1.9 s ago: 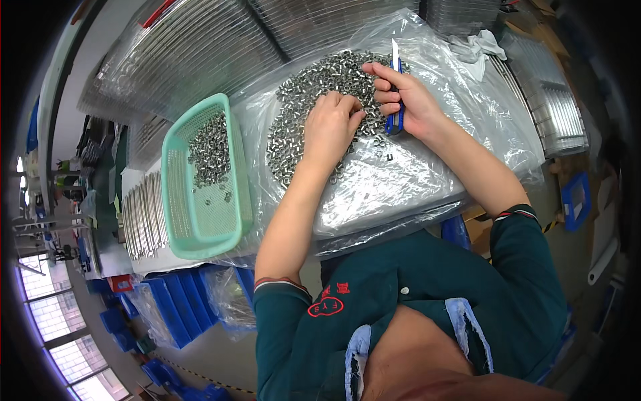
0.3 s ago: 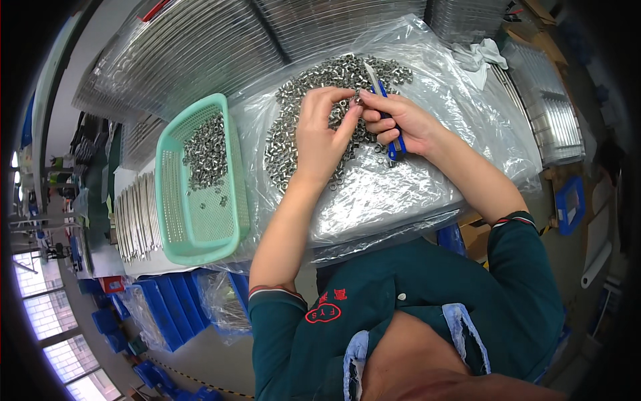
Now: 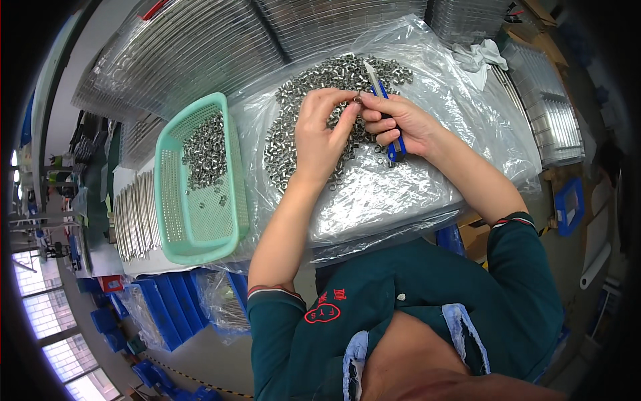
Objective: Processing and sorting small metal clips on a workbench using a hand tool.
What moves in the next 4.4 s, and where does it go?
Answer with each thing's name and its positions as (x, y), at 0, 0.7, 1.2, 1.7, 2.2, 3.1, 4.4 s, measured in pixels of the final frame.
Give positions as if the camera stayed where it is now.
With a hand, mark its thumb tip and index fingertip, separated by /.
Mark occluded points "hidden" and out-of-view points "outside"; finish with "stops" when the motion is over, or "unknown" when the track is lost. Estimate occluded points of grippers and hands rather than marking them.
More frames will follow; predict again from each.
blue utility knife: (386, 110) (385, 111) (386, 111) (386, 110) (383, 104) (378, 92) (386, 106)
small metal clip: (358, 98) (357, 101) (357, 102) (356, 99) (331, 88) (333, 90) (337, 92)
left hand: (356, 108)/(351, 98) (352, 107)/(348, 96) (352, 107)/(343, 91) (355, 107)/(351, 95) (330, 92)/(326, 83) (332, 96)/(328, 86) (332, 96)/(334, 87)
right hand: (365, 94)/(364, 104) (364, 97)/(361, 101) (364, 98)/(353, 100) (364, 95)/(361, 103) (375, 84)/(369, 79) (370, 98)/(370, 84) (365, 93)/(356, 106)

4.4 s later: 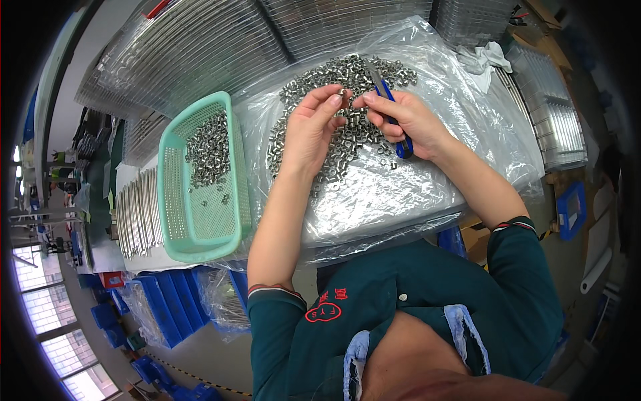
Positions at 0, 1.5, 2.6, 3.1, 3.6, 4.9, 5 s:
left hand: (336, 96)/(338, 87) (290, 84)/(289, 78) (355, 111)/(350, 99) (326, 106)/(325, 98) (355, 110)/(352, 98) stops
right hand: (369, 94)/(360, 107) (379, 80)/(367, 97) (366, 100)/(364, 106) (372, 88)/(354, 105) (368, 97)/(370, 110) stops

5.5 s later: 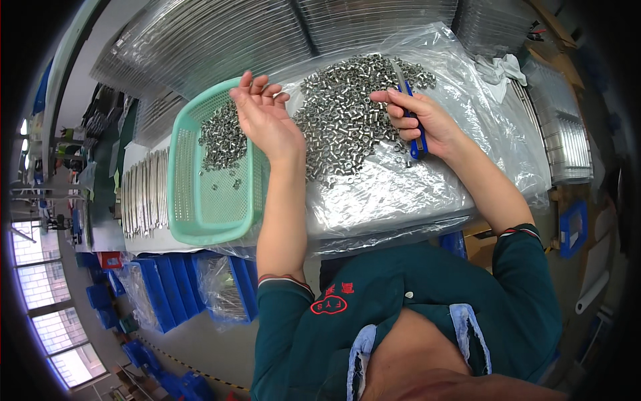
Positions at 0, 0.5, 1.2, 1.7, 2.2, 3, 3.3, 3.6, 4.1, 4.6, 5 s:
left hand: (247, 84)/(258, 72) (323, 109)/(311, 102) (370, 105)/(363, 69) (347, 98)/(350, 97) (375, 107)/(372, 95) (373, 106)/(376, 95) (375, 106)/(373, 90) (371, 102)/(366, 88) (305, 75)/(302, 68) (324, 101)/(316, 94) (369, 105)/(361, 74)
right hand: (391, 91)/(372, 98) (394, 89)/(378, 94) (386, 96)/(376, 103) (393, 87)/(374, 102) (389, 96)/(388, 108) (388, 97)/(386, 105) (388, 97)/(381, 101) stops

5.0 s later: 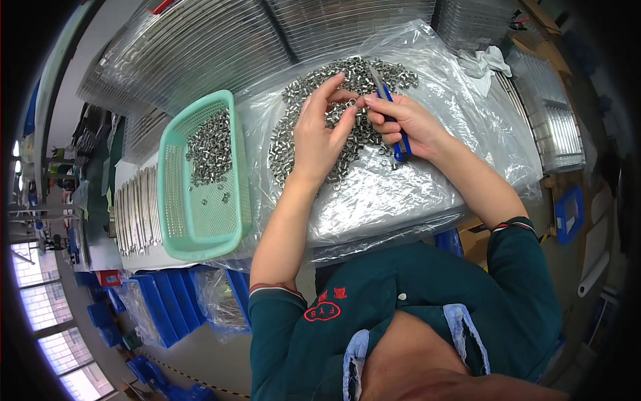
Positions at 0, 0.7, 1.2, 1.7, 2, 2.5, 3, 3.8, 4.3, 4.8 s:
left hand: (351, 109)/(341, 78) (328, 97)/(324, 92) (361, 111)/(355, 103) (358, 110)/(357, 98) (358, 110)/(353, 95) (359, 110)/(354, 100) (290, 86)/(294, 81) (353, 107)/(349, 98) (359, 111)/(357, 101) (343, 102)/(340, 91)
right hand: (371, 97)/(359, 106) (371, 94)/(359, 109) (370, 99)/(372, 109) (369, 101)/(369, 108) (369, 101)/(364, 103) (370, 99)/(366, 112) (371, 95)/(353, 105) (367, 99)/(366, 106) (368, 99)/(363, 111) (372, 95)/(358, 109)

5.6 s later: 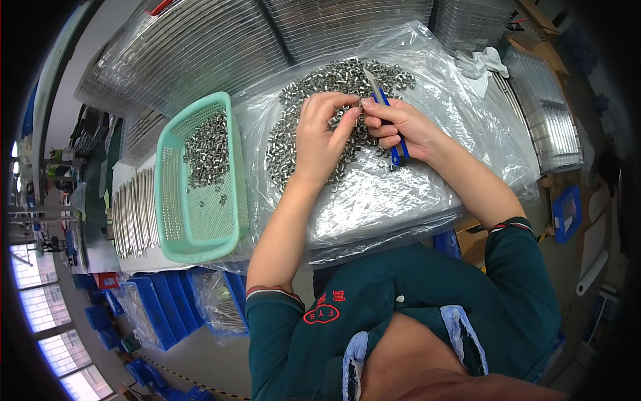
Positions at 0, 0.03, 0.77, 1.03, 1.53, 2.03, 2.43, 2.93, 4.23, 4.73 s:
blue utility knife: (386, 114) (386, 114) (391, 110) (387, 95) (380, 103) (379, 102) (395, 91) (388, 110) (388, 110) (382, 103)
small metal clip: (359, 103) (358, 102) (349, 98) (338, 91) (335, 95) (337, 95) (335, 92) (351, 103) (359, 104) (333, 94)
left hand: (354, 110)/(351, 99) (355, 110)/(352, 99) (348, 107)/(345, 94) (338, 99)/(333, 87) (335, 102)/(327, 93) (338, 103)/(330, 96) (334, 97)/(332, 87) (347, 107)/(349, 95) (357, 112)/(353, 100) (333, 100)/(328, 91)
right hand: (366, 100)/(369, 111) (366, 100)/(369, 111) (372, 91)/(361, 106) (377, 95)/(370, 87) (371, 105)/(366, 94) (371, 105)/(368, 91) (383, 91)/(372, 78) (369, 101)/(360, 116) (369, 100)/(367, 113) (372, 105)/(368, 94)

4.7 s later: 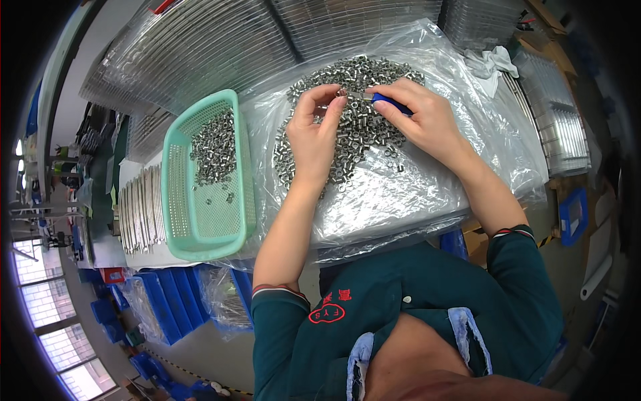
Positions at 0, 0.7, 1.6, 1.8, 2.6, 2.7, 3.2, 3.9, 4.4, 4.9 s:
blue utility knife: (391, 102) (390, 100) (415, 98) (415, 99) (399, 110) stops
left hand: (342, 98)/(337, 89) (344, 102)/(339, 94) (212, 110)/(240, 81) (302, 89)/(303, 83) (363, 108)/(365, 97) (364, 109)/(363, 97) (338, 109)/(334, 102) (368, 114)/(364, 102) (365, 113)/(366, 97) (364, 111)/(363, 99)
right hand: (381, 105)/(377, 93) (384, 104)/(378, 87) (402, 76)/(390, 94) (401, 75)/(389, 91) (377, 101)/(375, 109) (377, 99)/(376, 109) (378, 97)/(366, 109) (378, 101)/(381, 113) stops

